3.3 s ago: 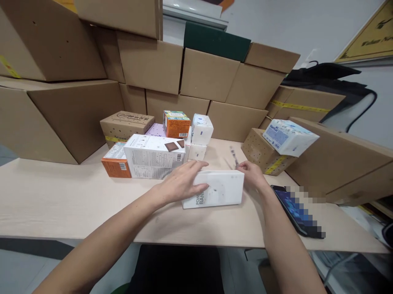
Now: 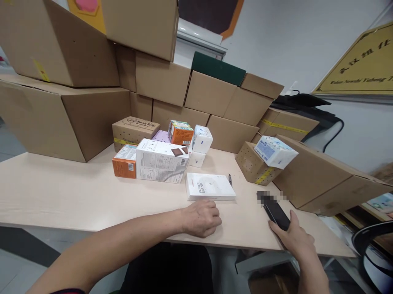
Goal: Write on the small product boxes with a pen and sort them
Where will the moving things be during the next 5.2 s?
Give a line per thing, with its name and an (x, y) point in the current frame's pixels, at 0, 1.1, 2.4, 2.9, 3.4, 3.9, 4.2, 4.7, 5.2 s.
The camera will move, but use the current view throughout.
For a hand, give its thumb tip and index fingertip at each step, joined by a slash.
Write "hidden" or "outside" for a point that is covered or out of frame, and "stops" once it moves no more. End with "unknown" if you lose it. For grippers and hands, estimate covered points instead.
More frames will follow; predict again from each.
flat white power bank box: (211, 186) (211, 186) (211, 186) (211, 186) (211, 186) (211, 184) (230, 156) (210, 157) (210, 157)
black handheld phone scanner: (276, 212) (228, 188) (232, 189) (282, 214) stops
left hand: (215, 225)/(212, 225) (225, 205)/(219, 178) (220, 203)/(219, 180) (223, 217)/(235, 199) (224, 233)/(238, 228) (223, 241)/(231, 242) (224, 241)/(231, 242) (221, 236)/(231, 238) (221, 237)/(229, 239)
right hand: (270, 217)/(293, 213) (228, 199)/(245, 188) (231, 199)/(250, 189) (272, 214)/(301, 214) (240, 205)/(246, 185) (225, 194)/(220, 177) (236, 155)/(228, 159) (236, 148)/(232, 149) (273, 152)/(289, 147)

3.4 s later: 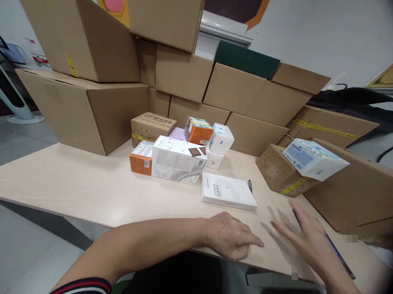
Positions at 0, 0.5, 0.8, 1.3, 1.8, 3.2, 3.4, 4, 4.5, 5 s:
flat white power bank box: (228, 192) (232, 190) (254, 159) (230, 158) stops
blue and white tissue pack: (314, 159) (314, 159) (314, 159) (314, 159) (310, 156) (233, 182) (232, 185) (232, 181) (234, 179) (234, 187)
left hand: (244, 248)/(261, 245) (243, 257)/(252, 259) (243, 257)/(251, 260) (239, 251)/(251, 255) (239, 251)/(248, 255) (223, 184)/(217, 163) (224, 188)/(215, 166) (224, 191)/(214, 163) (222, 191)/(215, 162) (221, 191)/(219, 167)
right hand: (264, 218)/(272, 194) (246, 202)/(239, 181) (262, 159)/(251, 162) (262, 151)/(257, 151) (312, 158)/(335, 154) (251, 184)/(245, 178) (250, 182)/(245, 179) (256, 179)/(250, 175) (256, 178)/(246, 177) (261, 176)/(250, 178)

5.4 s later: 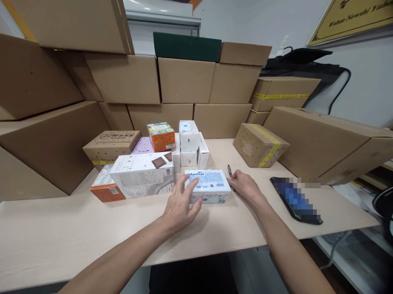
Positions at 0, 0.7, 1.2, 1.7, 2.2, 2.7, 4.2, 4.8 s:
black and clear pen: (231, 175) (233, 163) (249, 151) (214, 166) (213, 170) (210, 169) (210, 179) (210, 179)
black handheld phone scanner: (295, 199) (295, 199) (295, 199) (295, 199) (295, 199) (295, 199) (289, 197) (232, 187)
blue and white tissue pack: (208, 185) (208, 177) (201, 180) (194, 178) (192, 179) (192, 180) (180, 189) (180, 189)
left hand: (198, 199)/(197, 179) (200, 202)/(203, 186) (204, 207)/(207, 190) (203, 208)/(208, 194) (201, 206)/(208, 194) (200, 206)/(208, 194) (206, 224)/(219, 219) (214, 177)/(221, 172)
right hand: (226, 178)/(234, 180) (231, 168)/(232, 169) (252, 152)/(244, 152) (202, 168)/(205, 170) (203, 171)/(206, 177) (202, 172)/(205, 178) (280, 198)/(308, 197) (234, 196)/(255, 179)

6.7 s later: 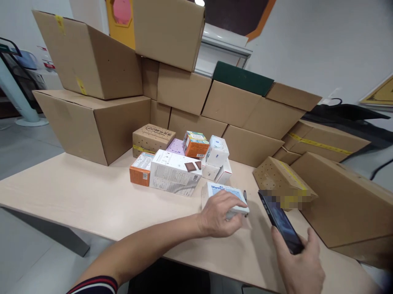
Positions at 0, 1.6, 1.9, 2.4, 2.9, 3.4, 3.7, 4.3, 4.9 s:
black handheld phone scanner: (281, 222) (355, 267) stops
blue and white tissue pack: (223, 198) (239, 166) (245, 163) stops
small dotted cardboard box with yellow tape: (284, 182) (284, 182) (283, 182) (282, 181) (253, 206) (248, 201) (250, 197) (252, 226) (249, 212)
left hand: (242, 216)/(249, 209) (226, 197)/(226, 199) (227, 203)/(228, 205) (227, 203)/(228, 209) (226, 181)/(222, 163) (225, 182)/(217, 167) (222, 178)/(219, 171) (226, 194)/(225, 178) (230, 182)/(223, 180)
right hand: (274, 226)/(309, 229) (236, 170)/(242, 169) (271, 174)/(289, 172) (285, 188)/(315, 189) (277, 233)/(282, 201) (284, 215)/(275, 192) (289, 213)/(271, 198) (302, 240)/(283, 230) (300, 229)/(284, 218)

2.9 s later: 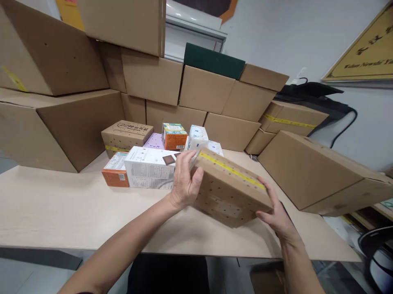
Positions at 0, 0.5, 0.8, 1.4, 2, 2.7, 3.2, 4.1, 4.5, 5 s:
black and clear pen: (223, 185) (223, 185) (223, 185) (223, 185) hidden hidden hidden hidden (277, 165) (312, 161)
small dotted cardboard box with yellow tape: (230, 189) (227, 184) (229, 180) (233, 207) (229, 195) (229, 182) (233, 178) (232, 179) (238, 181) (235, 180)
left hand: (201, 170)/(197, 152) (204, 170)/(197, 157) (200, 167)/(198, 161) (205, 182)/(204, 167) (205, 170)/(201, 169) (199, 181)/(200, 157) (208, 190)/(200, 151) (223, 187)/(235, 176) stops
right hand: (253, 208)/(258, 179) (259, 192)/(252, 172) (263, 189)/(249, 178) (275, 210)/(260, 204) (272, 201)/(260, 194) (263, 196)/(262, 194) (267, 195)/(267, 190) unknown

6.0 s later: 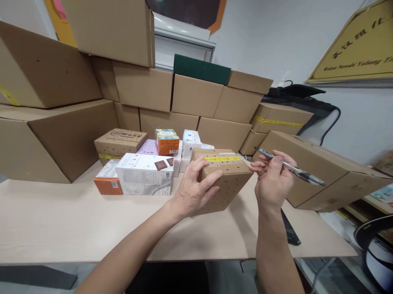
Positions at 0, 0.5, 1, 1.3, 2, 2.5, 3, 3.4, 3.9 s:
black and clear pen: (290, 167) (232, 200) (233, 199) (233, 199) hidden hidden hidden hidden hidden
black handheld phone scanner: (289, 228) (289, 228) (275, 217) (281, 222) hidden hidden hidden hidden hidden
small dotted cardboard box with yellow tape: (220, 179) (216, 178) (212, 181) stops
left hand: (214, 185)/(221, 174) (210, 182)/(218, 170) (218, 227)/(230, 223) (231, 241)/(239, 236) (253, 221)/(246, 202) (239, 203)/(221, 179) (231, 201)/(221, 179) stops
right hand: (279, 156)/(274, 153) (235, 198)/(227, 194) (265, 218)/(288, 218) (264, 218)/(286, 215) (262, 247)/(312, 226) (242, 224)/(289, 208) (233, 219)/(277, 203) (230, 215)/(273, 198) (231, 216)/(273, 197)

